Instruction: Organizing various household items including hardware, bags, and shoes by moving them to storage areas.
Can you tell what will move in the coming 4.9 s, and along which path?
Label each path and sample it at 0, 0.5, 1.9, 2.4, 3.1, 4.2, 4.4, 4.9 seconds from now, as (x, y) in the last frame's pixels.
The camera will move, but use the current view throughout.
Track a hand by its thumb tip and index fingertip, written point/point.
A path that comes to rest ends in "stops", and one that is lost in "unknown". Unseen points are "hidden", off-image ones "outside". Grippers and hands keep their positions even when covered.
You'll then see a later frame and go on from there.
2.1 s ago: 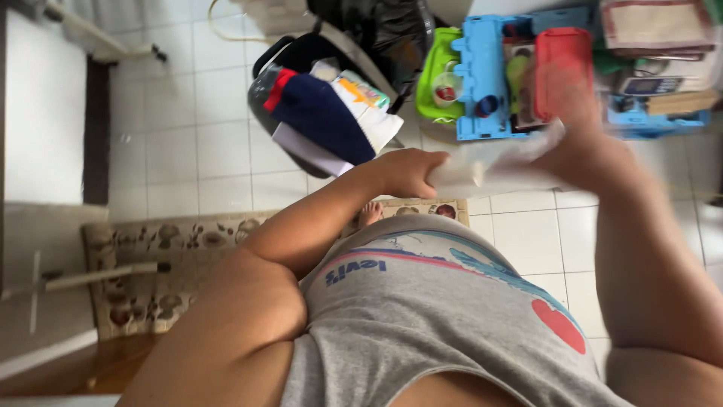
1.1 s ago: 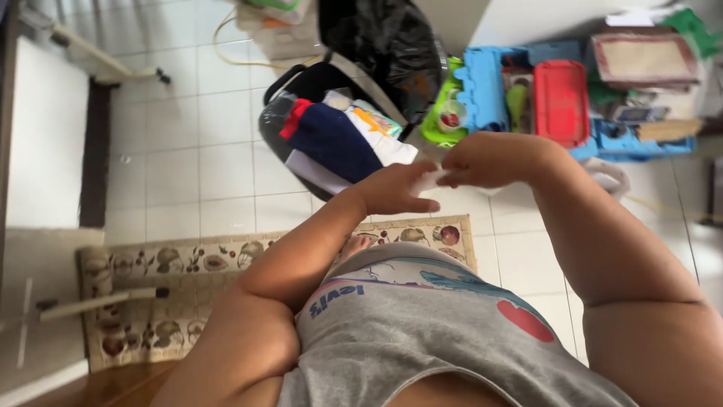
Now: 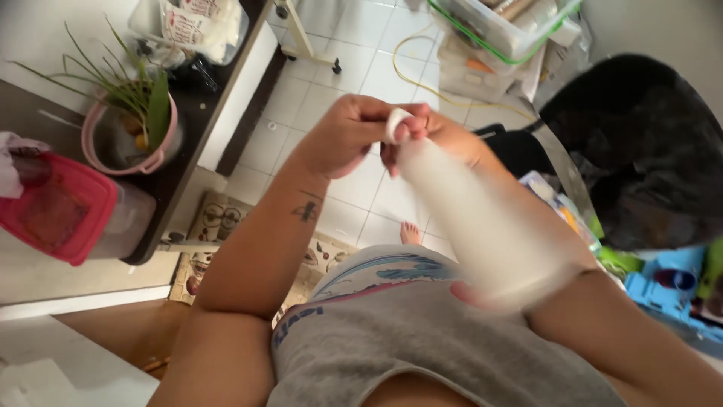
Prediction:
small translucent white plastic bag: (480, 226) outside outside outside outside hidden hidden hidden
left hand: (403, 134)/(418, 136) (363, 4)/(360, 4) outside outside outside outside outside outside
right hand: (413, 122)/(394, 139) outside outside outside outside outside outside outside

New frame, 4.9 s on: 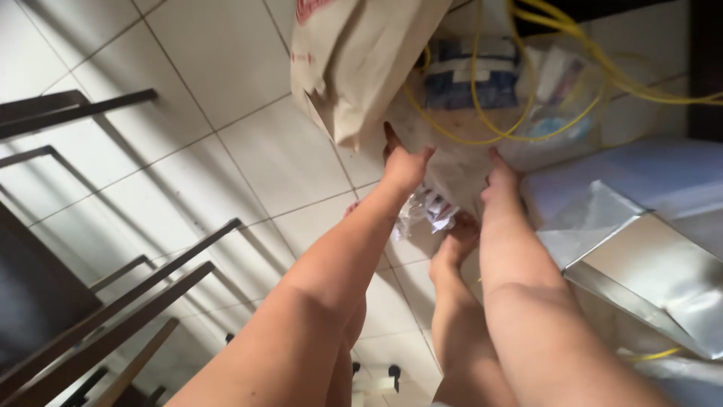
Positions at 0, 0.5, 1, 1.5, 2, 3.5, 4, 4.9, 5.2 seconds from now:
clear plastic bag of packaged items: (486, 102) (484, 155) (425, 260) hidden hidden outside outside outside outside
left hand: (432, 144)/(382, 118) (496, 211)/(492, 196) (412, 329)/(427, 321) unknown
right hand: (492, 147)/(504, 148) (465, 245)/(472, 244) outside outside unknown

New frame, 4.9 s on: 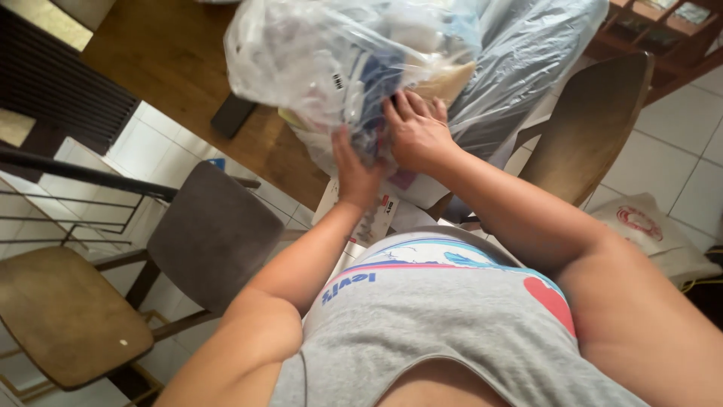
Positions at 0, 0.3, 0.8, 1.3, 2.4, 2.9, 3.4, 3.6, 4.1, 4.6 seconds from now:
clear plastic bag of packaged items: (356, 74) (369, 73) (502, 76) hidden hidden hidden hidden hidden hidden hidden
brown paper bag with red logo: (644, 232) (644, 232) (644, 232) (644, 232) (583, 251) (608, 264) (621, 276) (626, 294) (598, 273) (557, 268)
crumpled wad of plastic and paper: hidden hidden hidden (535, 327) (535, 327) (548, 303) (656, 338) (704, 359) (702, 364) (615, 331)
left hand: (385, 160)/(350, 123) (393, 164)/(363, 125) (503, 104)/(491, 68) outside (624, 236)/(638, 214) (657, 234)/(661, 231) (704, 253)/(707, 249) (701, 271)/(713, 279) (605, 268)/(615, 260) (549, 277)/(545, 276)
right hand: (396, 140)/(389, 98) (407, 155)/(397, 111) (698, 218)/(701, 209) (660, 296)/(666, 305) (548, 297)/(558, 305) (584, 310)/(581, 330) outside outside outside (678, 357)/(677, 353)

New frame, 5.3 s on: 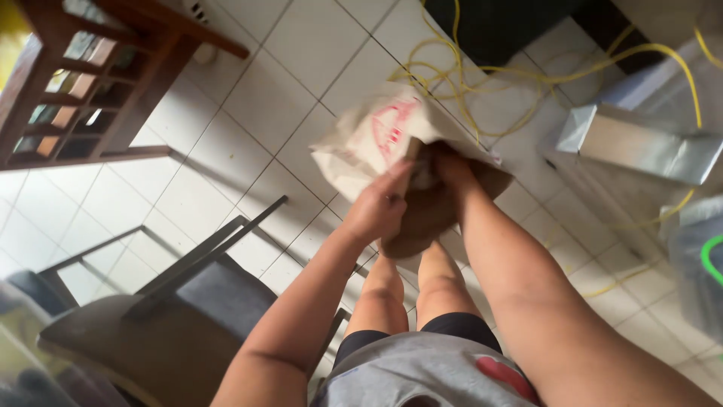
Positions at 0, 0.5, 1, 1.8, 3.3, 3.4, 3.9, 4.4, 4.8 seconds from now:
brown paper bag with red logo: (395, 158) (441, 102) (445, 98) (274, 73) outside outside outside hidden hidden
crumpled wad of plastic and paper: (439, 156) (420, 105) (416, 93) (337, 70) hidden hidden hidden hidden hidden
small white printed wrappers: (482, 166) (482, 166) (491, 168) (339, 44) hidden hidden hidden hidden hidden
left hand: (392, 193)/(404, 159) (397, 141)/(397, 101) (398, 127)/(399, 90) (208, 101)/(195, 55) outside outside outside outside outside
right hand: (411, 135)/(416, 123) (508, 154)/(513, 147) (491, 157)/(497, 165) (282, 16)/outside outside outside outside outside outside

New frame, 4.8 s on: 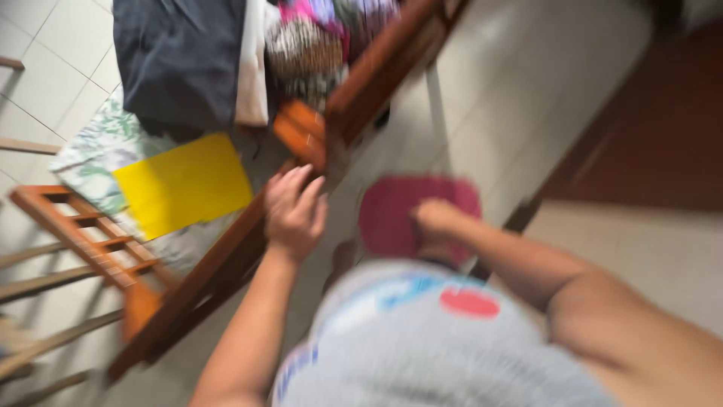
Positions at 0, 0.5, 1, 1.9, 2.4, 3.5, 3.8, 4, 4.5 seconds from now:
pair of black shoes: (382, 115) (382, 115) (366, 124) (388, 182) (379, 200) (375, 205) (374, 207) (375, 208) (373, 213)
pair of white sneakers with black stripes: (286, 231) (286, 231) (286, 231) (292, 236) (293, 232) (305, 226) (313, 229) (314, 232) (315, 243)
left hand: (322, 197)/(321, 180) (316, 158)/(313, 154) (333, 242)/(326, 236) (312, 218)/(295, 216) (311, 213)/(301, 207) (308, 216)/(305, 213) (336, 220)/(333, 221) (348, 231)/(331, 226) (348, 242)/(338, 242)
right hand: (418, 228)/(416, 220) (387, 151)/(380, 138) (358, 150)/(362, 131) (391, 190)/(395, 181) (387, 208)/(390, 200) (375, 212)/(380, 207) (378, 213)/(383, 207) (378, 214)/(383, 209) (368, 222)/(372, 213)

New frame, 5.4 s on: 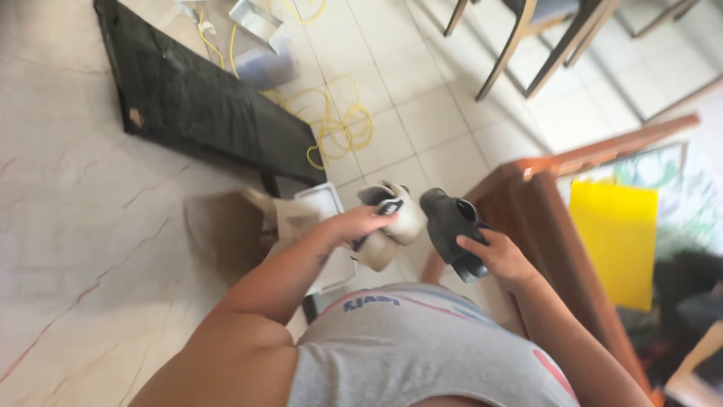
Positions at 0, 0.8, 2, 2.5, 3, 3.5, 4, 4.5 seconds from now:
pair of black shoes: (454, 232) outside outside outside outside outside outside outside
pair of white sneakers with black stripes: (386, 224) outside outside outside outside outside outside outside
left hand: (396, 218)/(395, 223) outside/(302, 12) outside outside outside outside outside outside
right hand: (461, 239)/(459, 243) outside outside outside outside outside outside outside

